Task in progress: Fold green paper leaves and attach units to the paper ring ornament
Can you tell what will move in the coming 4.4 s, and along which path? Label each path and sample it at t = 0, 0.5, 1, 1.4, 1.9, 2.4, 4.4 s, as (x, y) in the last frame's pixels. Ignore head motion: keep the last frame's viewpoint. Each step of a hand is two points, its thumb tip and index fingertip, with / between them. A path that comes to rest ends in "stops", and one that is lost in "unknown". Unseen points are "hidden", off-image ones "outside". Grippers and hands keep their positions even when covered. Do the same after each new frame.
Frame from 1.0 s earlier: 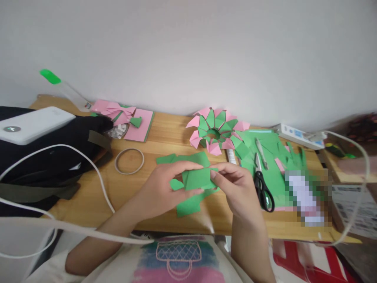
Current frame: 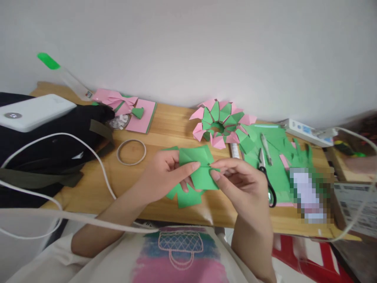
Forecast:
small folded green paper piece: (203, 170) (202, 166) (206, 166) (212, 170) (213, 174) (208, 181) (159, 128)
black-handled scissors: (266, 178) (266, 178) (266, 178) (266, 178) (266, 178) (266, 178) (214, 175)
left hand: (204, 167)/(200, 173) (201, 164)/(197, 174) (202, 172)/(194, 175) (209, 172)/(199, 176) (208, 173)/(204, 175) (202, 177)/(203, 180) (156, 145)/(157, 140)
right hand: (212, 172)/(211, 166) (212, 170)/(213, 167) (210, 164)/(218, 152) (221, 166)/(228, 149) (223, 169)/(231, 147) (217, 173)/(211, 153) (201, 202)/(186, 189)

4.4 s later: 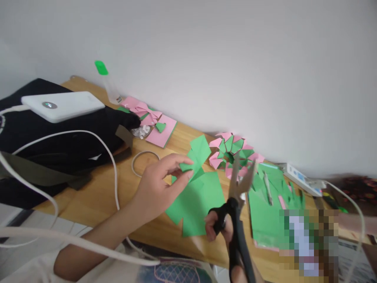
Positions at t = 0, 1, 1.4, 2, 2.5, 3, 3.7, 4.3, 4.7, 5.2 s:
small folded green paper piece: (196, 156) (184, 150) (186, 148) (187, 149) (188, 151) (189, 152) (201, 171) (213, 186) stops
black-handled scissors: (236, 211) (203, 207) (204, 206) (210, 206) (212, 207) (219, 208) (219, 207) (236, 214) (238, 216) (238, 218)
left hand: (190, 171)/(192, 166) (178, 168)/(183, 163) (178, 167)/(183, 162) (179, 166)/(185, 163) (181, 167)/(184, 164) (181, 166)/(185, 163) (196, 176)/(193, 181) (205, 193)/(203, 197) (206, 194)/(201, 201) (208, 199)/(205, 201)
right hand: (224, 239)/(200, 217) (195, 242)/(197, 222) (200, 237)/(202, 213) (204, 232)/(206, 225) (208, 232)/(212, 237) (211, 230)/(219, 236) (226, 218)/(233, 224) (249, 221)/(256, 228) (248, 225)/(257, 228) (247, 233)/(259, 235)

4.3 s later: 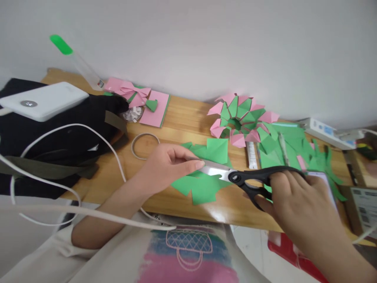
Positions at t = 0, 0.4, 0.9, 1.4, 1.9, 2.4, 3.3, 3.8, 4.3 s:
small folded green paper piece: (212, 155) (214, 155) (215, 155) (216, 155) (216, 151) (215, 150) (219, 143) (198, 131) (206, 136)
black-handled scissors: (243, 179) (245, 181) (245, 183) (247, 183) (251, 182) (260, 183) (270, 195) (281, 197) (282, 204)
left hand: (203, 164)/(201, 167) (205, 164)/(201, 172) (208, 169)/(205, 171) (209, 168)/(205, 168) (210, 164)/(207, 168) (207, 162)/(206, 164) (210, 160)/(210, 160) (199, 146)/(192, 143) (209, 147)/(197, 147)
right hand: (257, 184)/(266, 191) (256, 188)/(268, 191) (256, 197)/(271, 197) (260, 196)/(275, 197) (266, 193)/(278, 196) (276, 195)/(288, 196) (282, 208)/(289, 204) (283, 231)/(259, 225) (293, 222)/(274, 253)

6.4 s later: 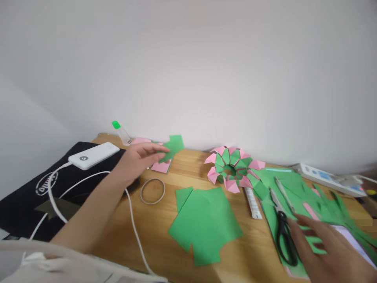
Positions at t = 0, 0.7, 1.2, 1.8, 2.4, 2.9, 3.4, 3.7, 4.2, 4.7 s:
small folded green paper piece: (172, 148) (212, 161) (206, 158) (206, 172) (205, 170) (203, 177) (204, 177) (205, 177) (209, 173) (207, 174)
left hand: (158, 149)/(161, 149) (207, 167)/(204, 172) (204, 160)/(204, 160) (197, 160)/(206, 165) (207, 166)/(208, 162) (209, 163)/(208, 173) (211, 166)/(209, 177) (210, 164)/(209, 176) (206, 162)/(206, 176) (206, 163)/(201, 177)
right hand: (293, 229)/(292, 227) (214, 159)/(217, 174) (213, 163)/(211, 161) (220, 169)/(211, 162) (213, 167)/(212, 167) (213, 169)/(212, 174) (212, 170)/(210, 173) (212, 168)/(210, 171) (208, 173)/(206, 165) (207, 177)/(206, 160)

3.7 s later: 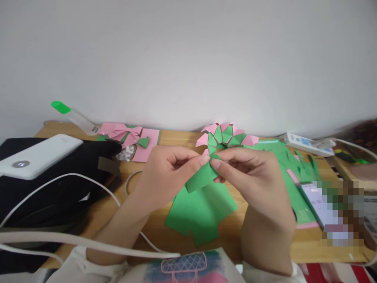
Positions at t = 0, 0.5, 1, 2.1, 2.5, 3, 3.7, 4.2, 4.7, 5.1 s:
small folded green paper piece: (203, 175) (207, 169) (205, 171) (209, 176) (213, 177) (211, 181) (203, 160) (206, 158) (208, 165) (208, 169)
left hand: (207, 157)/(208, 171) (202, 154)/(203, 171) (203, 156)/(198, 174) (203, 165)/(204, 178) (211, 167)/(206, 179) (208, 170)/(209, 181) (198, 146)/(202, 152) (201, 153)/(205, 153) (198, 158)/(209, 156) (205, 156)/(213, 164)
right hand: (211, 162)/(208, 165) (206, 168)/(204, 158) (205, 174)/(202, 151) (219, 160)/(217, 161) (217, 165)/(218, 169) (219, 168)/(217, 175) (203, 164)/(214, 173) (213, 161)/(208, 155) (211, 158)/(211, 160) (211, 163)/(212, 169)

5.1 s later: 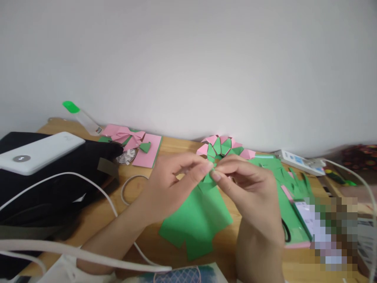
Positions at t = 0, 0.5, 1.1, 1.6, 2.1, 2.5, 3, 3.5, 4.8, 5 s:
small folded green paper piece: (209, 178) (205, 181) (211, 162) (212, 156) (212, 158) (211, 159) (208, 159) (207, 169) (212, 169) (206, 159)
left hand: (207, 166)/(214, 173) (207, 162)/(210, 175) (202, 161)/(204, 150) (205, 170)/(216, 149) (207, 169)/(215, 148) (210, 159)/(206, 149) (202, 155)/(202, 155) (196, 165)/(203, 178) (211, 170)/(214, 158) (203, 163)/(204, 155)
right hand: (212, 173)/(213, 178) (211, 170)/(212, 179) (211, 170)/(215, 173) (218, 166)/(211, 161) (220, 171)/(212, 164) (219, 170)/(209, 159) (222, 168)/(207, 161) (218, 171)/(209, 171) (213, 172)/(206, 169) (210, 172)/(199, 159)

